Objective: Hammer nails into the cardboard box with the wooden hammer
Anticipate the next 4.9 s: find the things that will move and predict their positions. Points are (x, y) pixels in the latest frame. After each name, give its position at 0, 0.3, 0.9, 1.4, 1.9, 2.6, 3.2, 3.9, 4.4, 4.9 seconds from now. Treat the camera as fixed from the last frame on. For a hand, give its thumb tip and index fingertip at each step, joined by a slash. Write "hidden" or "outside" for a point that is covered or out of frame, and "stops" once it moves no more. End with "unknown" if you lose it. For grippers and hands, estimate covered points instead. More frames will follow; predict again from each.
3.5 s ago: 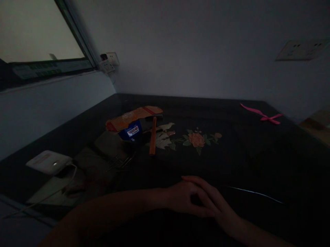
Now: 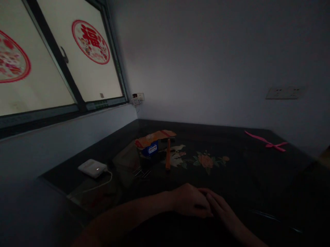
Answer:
wooden-handled hammer: (169, 152) (169, 152) (169, 152) (169, 154) (184, 161) (257, 213) (259, 218) (261, 227) (259, 225) (258, 223)
cardboard-topped box with blue label: (155, 142) (155, 142) (157, 140) (157, 140) (155, 140) (160, 141) (211, 165) (208, 166) stops
left hand: (208, 213)/(208, 211) (162, 140)/(160, 134) (156, 146)/(150, 136) (155, 146)/(150, 135) (155, 146)/(150, 135) (158, 147)/(155, 136) (199, 171)/(200, 151) (154, 161)/(154, 158) (161, 186)/(169, 175) (200, 218)/(215, 206)
right hand: (205, 195)/(196, 193) (202, 200)/(193, 199) (189, 189)/(185, 189) (165, 150)/(167, 147) (179, 160)/(181, 156) (251, 201)/(247, 191) (250, 201)/(248, 192) (257, 211)/(250, 201) (256, 209)/(249, 200) (256, 210)/(247, 199)

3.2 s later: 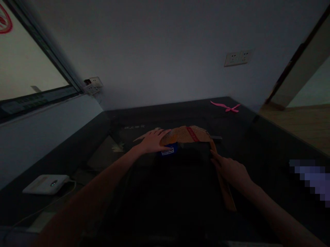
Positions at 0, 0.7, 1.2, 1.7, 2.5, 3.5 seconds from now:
left hand: (170, 149)/(169, 130) (123, 153)/(125, 150) (136, 175)/(143, 162) (174, 189)/(185, 175) (173, 168)/(179, 159) (168, 166)/(170, 164)
right hand: (213, 160)/(211, 153) (217, 165)/(214, 159) (217, 164)/(213, 159) (217, 165)/(212, 159) (214, 162)/(211, 157) (214, 163)/(210, 159)

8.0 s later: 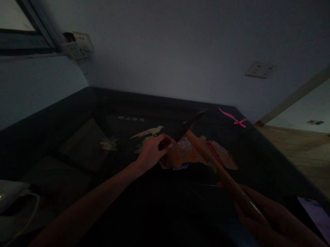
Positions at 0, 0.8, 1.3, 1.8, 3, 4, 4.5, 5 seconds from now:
wooden-handled hammer: hidden hidden (211, 167) (211, 166) (216, 167) (213, 171) (215, 179) (257, 213)
left hand: (170, 145)/(171, 144) (170, 146)/(172, 145) (170, 146)/(172, 144) (170, 147)/(172, 145) (170, 147)/(172, 146) (170, 147)/(172, 145) (171, 148)/(172, 146) (192, 196)/(201, 195)

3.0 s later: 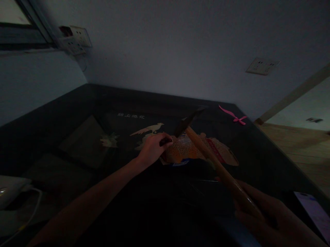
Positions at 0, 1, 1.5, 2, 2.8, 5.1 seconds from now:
wooden-handled hammer: (216, 163) (213, 166) (215, 174) (255, 206) (262, 211) (216, 167)
left hand: (170, 143)/(172, 142) (170, 144)/(172, 142) (171, 144)/(172, 143) (193, 190)/(201, 189) (184, 195)/(184, 195) (175, 142)/(176, 140)
right hand: (234, 207)/(226, 182) (230, 206)/(222, 182) (230, 227)/(221, 194) outside/(250, 227) outside/(252, 226) (234, 209)/(222, 183)

